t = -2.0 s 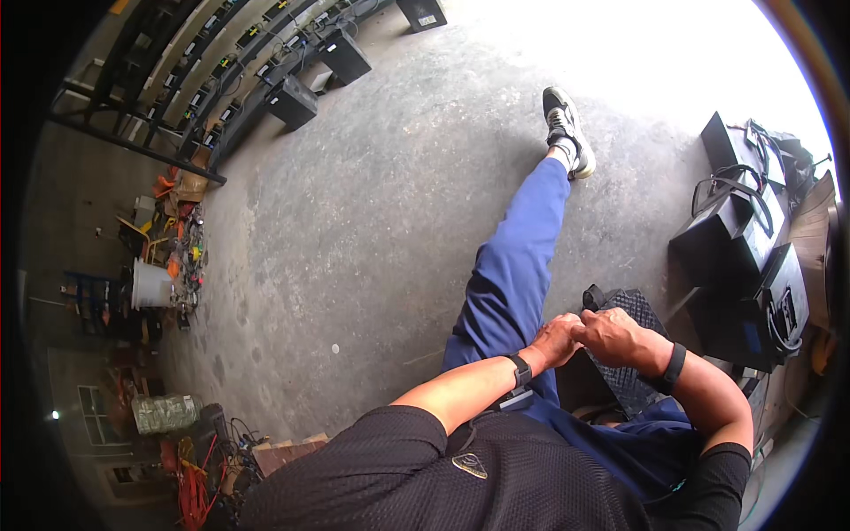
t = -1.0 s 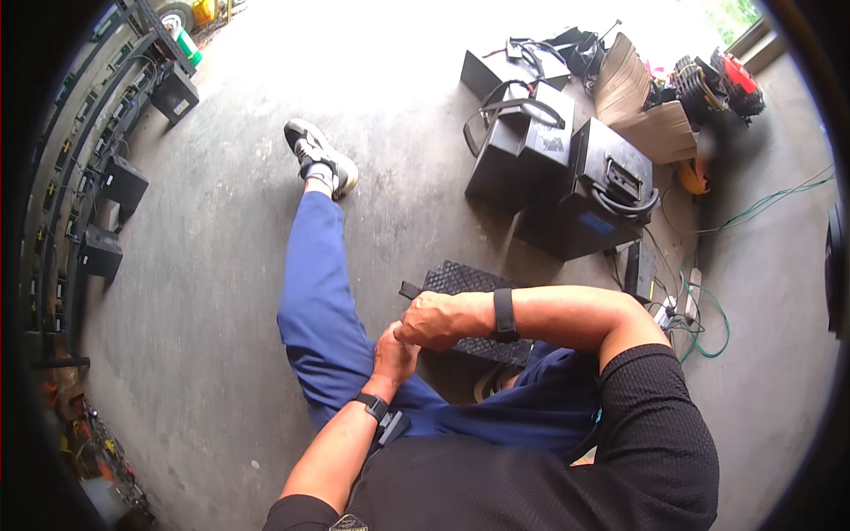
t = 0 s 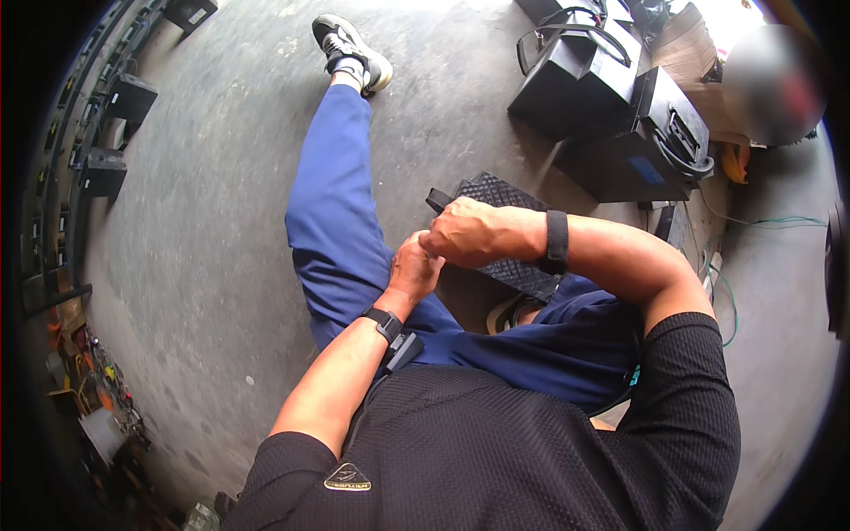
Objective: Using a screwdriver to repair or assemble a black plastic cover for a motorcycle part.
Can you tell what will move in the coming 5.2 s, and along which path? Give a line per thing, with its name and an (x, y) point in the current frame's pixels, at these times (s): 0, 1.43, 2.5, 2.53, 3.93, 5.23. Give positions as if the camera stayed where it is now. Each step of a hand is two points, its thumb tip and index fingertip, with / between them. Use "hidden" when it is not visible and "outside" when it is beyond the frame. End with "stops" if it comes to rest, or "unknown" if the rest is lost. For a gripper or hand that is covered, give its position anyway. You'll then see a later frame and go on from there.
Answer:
left hand: (442, 254)/(442, 240) (429, 245)/(425, 235) (429, 236)/(432, 230) (427, 237)/(431, 232) (425, 258)/(438, 238) (447, 260)/(440, 250)
right hand: (449, 263)/(444, 243) (501, 198)/(499, 191) (500, 195)/(502, 194) (500, 194)/(502, 194) (501, 190)/(503, 189) (509, 186)/(508, 186)

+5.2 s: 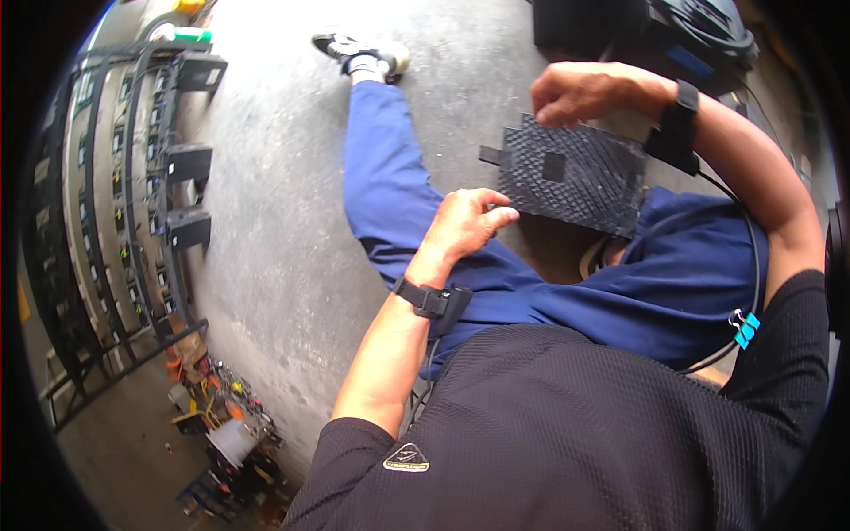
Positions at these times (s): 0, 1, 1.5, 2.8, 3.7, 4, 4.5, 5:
left hand: (510, 214)/(504, 204) (517, 200)/(505, 199) (512, 211)/(509, 204) (494, 217)/(488, 197) (492, 211)/(483, 194) (499, 211)/(491, 191) (489, 211)/(477, 198) (495, 203)/(483, 199)

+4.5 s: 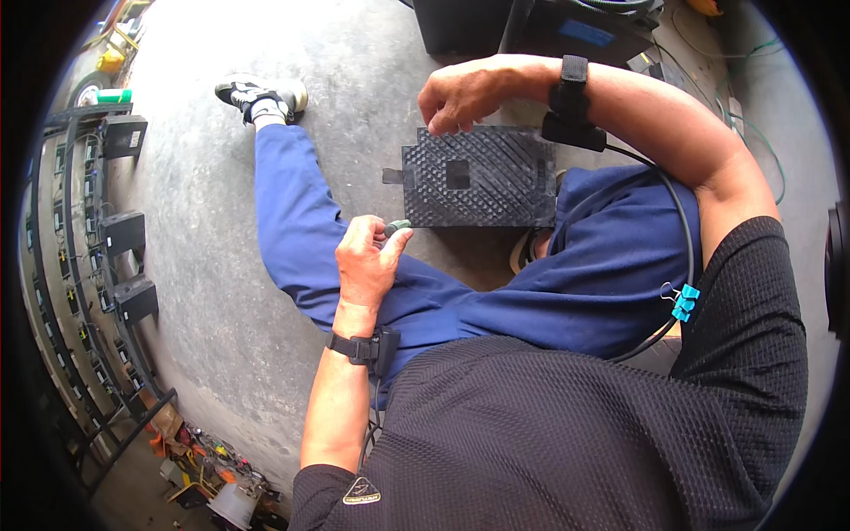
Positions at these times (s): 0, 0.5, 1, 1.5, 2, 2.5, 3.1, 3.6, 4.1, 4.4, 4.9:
left hand: (400, 234)/(385, 224) (403, 225)/(390, 223) (402, 234)/(394, 222) (407, 221)/(405, 211) (399, 225)/(391, 213) (405, 223)/(393, 219) (395, 222)/(396, 211) (400, 228)/(392, 207) (394, 204)/(392, 199) (389, 202)/(387, 198) (396, 239)/(398, 225)

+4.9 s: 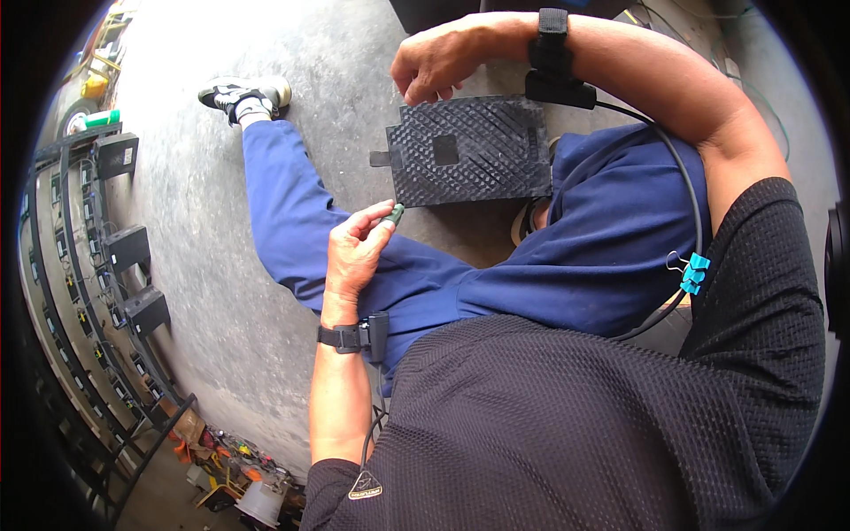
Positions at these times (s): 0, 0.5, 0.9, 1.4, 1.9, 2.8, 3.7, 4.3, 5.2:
green-handled screwdriver: (393, 215) (394, 207) (395, 206) (391, 210) (392, 215) (398, 213) (274, 231) (280, 232) (363, 202)
left hand: (390, 222)/(391, 207) (391, 211)/(385, 205) (391, 207)/(381, 212) (380, 194)/(382, 189) (383, 221)/(371, 194) (399, 222)/(393, 198) (249, 223)/(250, 203) (235, 215)/(261, 194) (362, 203)/(343, 182)
right hand: (409, 100)/(418, 96) (410, 100)/(419, 97) (411, 98)/(419, 97) (407, 102)/(414, 98) (415, 99)/(422, 99) (412, 109)/(420, 104) (423, 103)/(429, 102) (429, 101)/(435, 99) (416, 103)/(422, 101)

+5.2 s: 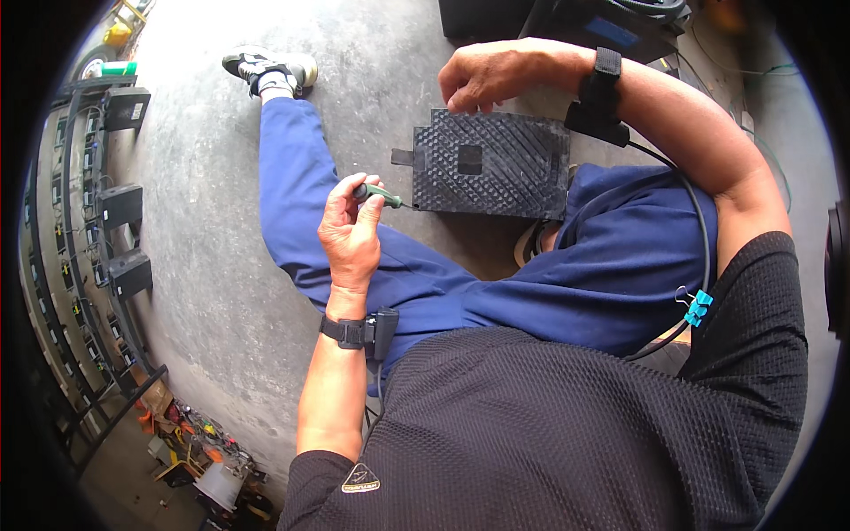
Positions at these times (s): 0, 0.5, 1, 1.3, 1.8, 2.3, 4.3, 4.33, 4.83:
green-handled screwdriver: (382, 196) (398, 206) (416, 210) (416, 212) (415, 216) (411, 206) (426, 212) (426, 213) (415, 211)
left hand: (381, 197)/(365, 173) (402, 211)/(397, 187) (428, 216)/(412, 202) (415, 226)/(420, 211) (426, 227)/(412, 215) (414, 213)/(413, 197) (437, 219)/(427, 196) stops
right hand: (454, 108)/(458, 107) (454, 106)/(458, 106) (456, 108)/(460, 108) (455, 107)/(459, 106) (452, 107)/(458, 106) (451, 107)/(457, 107) (459, 151)/(457, 143) (455, 152)/(453, 144) (441, 163)/(438, 155)

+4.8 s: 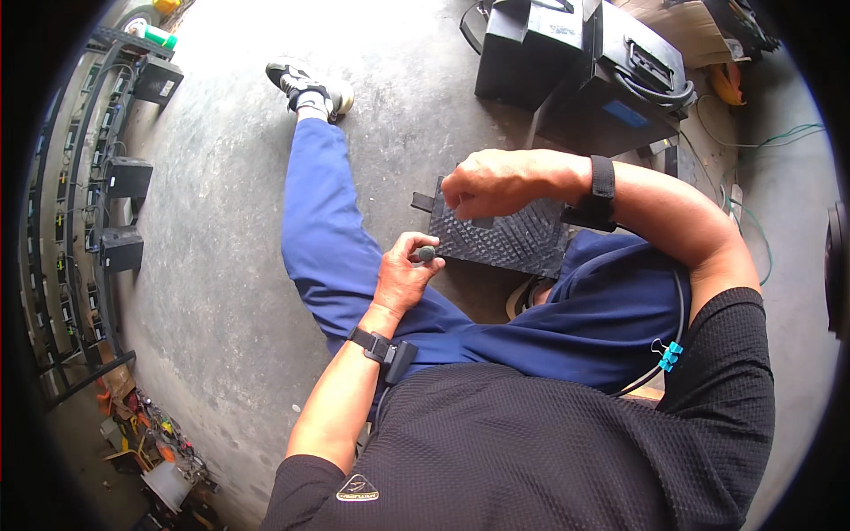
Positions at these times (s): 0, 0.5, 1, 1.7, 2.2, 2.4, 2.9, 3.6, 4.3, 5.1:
right hand: (461, 213)/(458, 205) (447, 267)/(428, 264) (436, 260)/(434, 249) (435, 260)/(438, 249) (432, 268)/(437, 256) (431, 266)/(435, 255) (432, 264)/(433, 252) stops

